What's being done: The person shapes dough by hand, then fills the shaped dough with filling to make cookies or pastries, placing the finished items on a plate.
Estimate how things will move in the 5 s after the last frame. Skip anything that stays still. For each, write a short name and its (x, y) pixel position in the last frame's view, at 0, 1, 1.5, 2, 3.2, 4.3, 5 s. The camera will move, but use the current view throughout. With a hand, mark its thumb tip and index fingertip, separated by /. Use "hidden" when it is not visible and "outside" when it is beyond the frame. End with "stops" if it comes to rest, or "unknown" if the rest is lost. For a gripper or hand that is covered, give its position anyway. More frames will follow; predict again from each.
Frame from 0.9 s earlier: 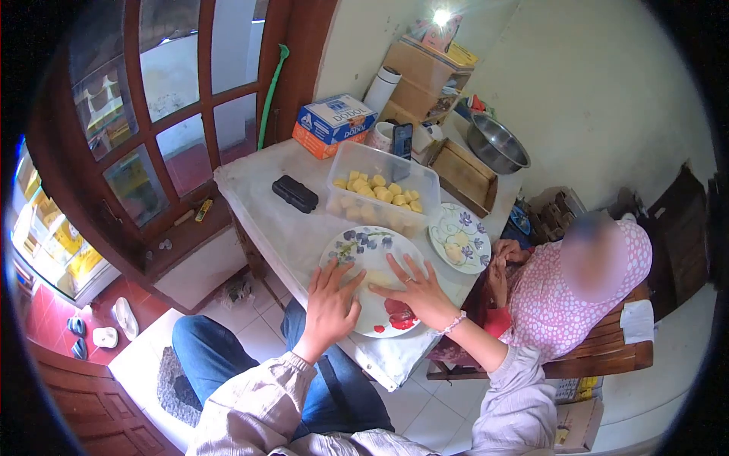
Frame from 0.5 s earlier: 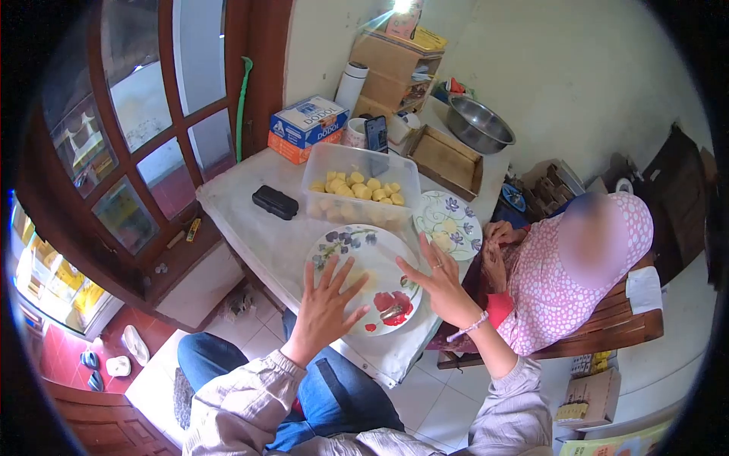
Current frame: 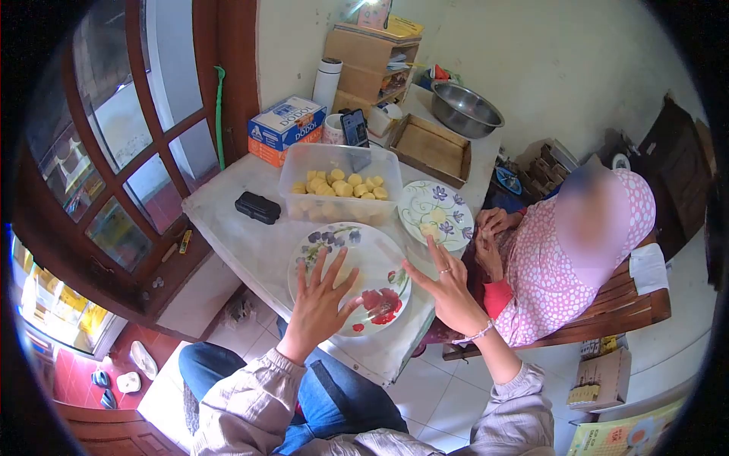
left hand: (363, 301)/(356, 273) (369, 304)/(366, 277) (343, 300)/(344, 273) (342, 314)/(338, 289) (339, 312)/(327, 282) unknown
right hand: (438, 289)/(401, 266) (436, 298)/(400, 275) (409, 295)/(369, 279) (386, 286)/(351, 272) (387, 272)/(345, 263) (369, 287)/(329, 272) (370, 292)/(333, 266)

